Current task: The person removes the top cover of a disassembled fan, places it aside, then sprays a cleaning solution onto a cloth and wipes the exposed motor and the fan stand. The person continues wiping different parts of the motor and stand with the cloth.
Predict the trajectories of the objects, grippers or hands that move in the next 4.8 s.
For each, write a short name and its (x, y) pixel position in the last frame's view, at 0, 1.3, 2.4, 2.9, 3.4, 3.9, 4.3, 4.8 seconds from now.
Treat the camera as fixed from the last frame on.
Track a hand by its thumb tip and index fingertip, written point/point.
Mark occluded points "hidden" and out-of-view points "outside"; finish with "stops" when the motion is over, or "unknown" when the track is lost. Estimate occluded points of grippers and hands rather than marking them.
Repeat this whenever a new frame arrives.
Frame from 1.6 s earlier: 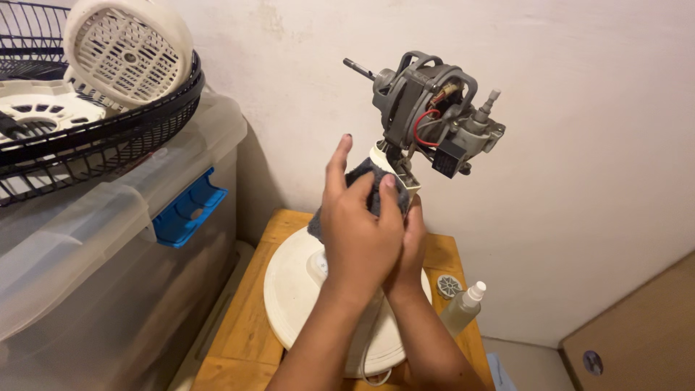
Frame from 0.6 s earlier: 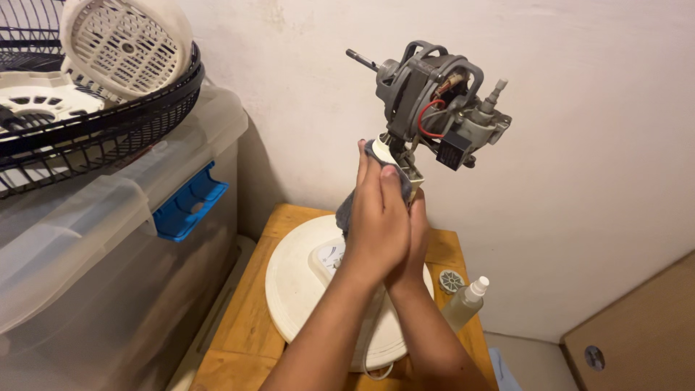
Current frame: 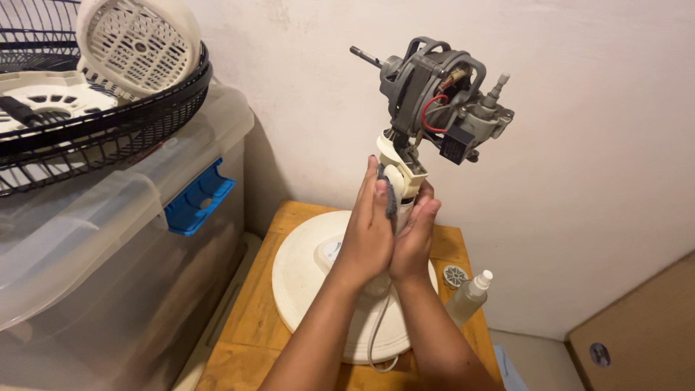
dark gray cloth: (387, 195) (364, 208) (355, 221) (358, 227) (359, 224) (353, 219) (354, 218) (352, 226)
clear spray bottle with white nozzle: (468, 298) (468, 298) (474, 279) (418, 290) (417, 260) (413, 256) (413, 268) (401, 274)
left hand: (380, 184)/(375, 158) (394, 202)/(368, 168) (346, 221)/(371, 206) (342, 224)/(373, 214) (338, 226)/(372, 215) (329, 222)/(367, 211) (328, 221)/(364, 208) (322, 221)/(354, 211)
right hand: (441, 201)/(409, 168) (441, 201)/(430, 188) (460, 264)/(460, 267) (450, 221)/(412, 289) (392, 246)/(410, 256) (385, 241)/(410, 247) (385, 257)/(414, 266) (372, 267)/(404, 280)

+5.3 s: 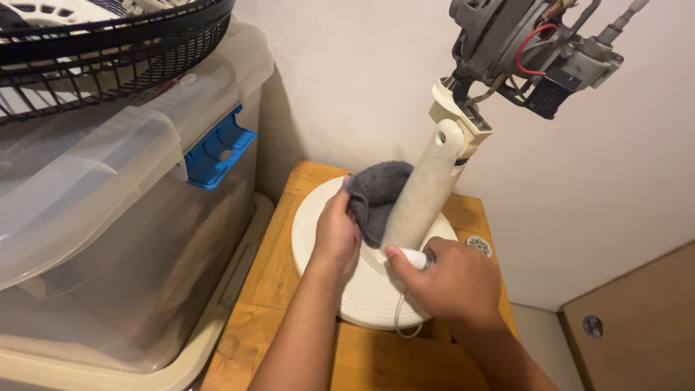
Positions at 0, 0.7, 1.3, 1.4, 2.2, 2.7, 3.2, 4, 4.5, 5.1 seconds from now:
dark gray cloth: (376, 198) (377, 199) (392, 204) (395, 199) (390, 214) (393, 220) (424, 189) (428, 185) (414, 198) (429, 192)
clear spray bottle with white nozzle: (424, 261) (447, 275) (485, 261) (482, 258) (496, 284) (499, 280) (544, 279) stops
left hand: (344, 179)/(373, 174) (351, 178)/(383, 175) (387, 200)/(410, 194) (389, 199)/(410, 183) (400, 226)/(390, 185) (412, 238)/(398, 195) (452, 203)/(431, 171) (455, 185)/(420, 165) (432, 207)/(419, 182) (420, 151)/(435, 157)
right hand: (394, 257)/(430, 273) (419, 264)/(433, 285) (487, 210)/(456, 248) (488, 207)/(454, 247) (501, 241)/(464, 266) (489, 256)/(475, 263) (545, 286)/(555, 273) (445, 185)/(447, 187) (425, 205)/(437, 198) (436, 187)/(445, 172)

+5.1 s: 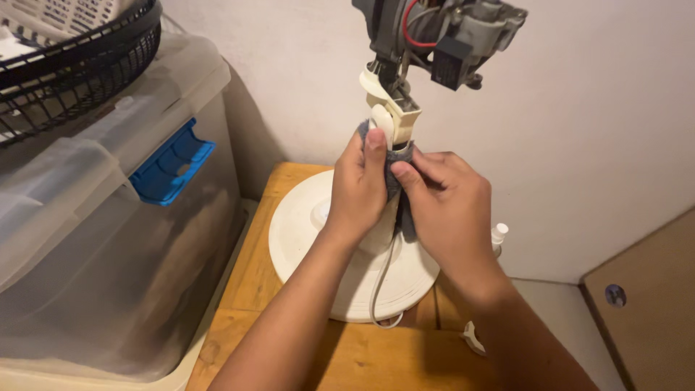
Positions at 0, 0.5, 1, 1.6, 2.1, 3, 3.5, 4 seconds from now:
dark gray cloth: (395, 174) (383, 206) (394, 216) (379, 169) (380, 225) (367, 227) (356, 230) (357, 230)
left hand: (375, 133)/(398, 136) (345, 173)/(389, 183) (360, 210)/(355, 199) (387, 181)/(378, 147) (385, 242)/(355, 197) (384, 255)/(346, 235) (386, 277)/(355, 252) (384, 272)/(369, 268)
right hand: (400, 168)/(408, 150) (383, 221)/(394, 211) (378, 244)/(389, 246) (402, 200)/(402, 181) (372, 257)/(394, 242) (384, 253)/(401, 253) (389, 254)/(404, 264) (408, 247)/(412, 252)

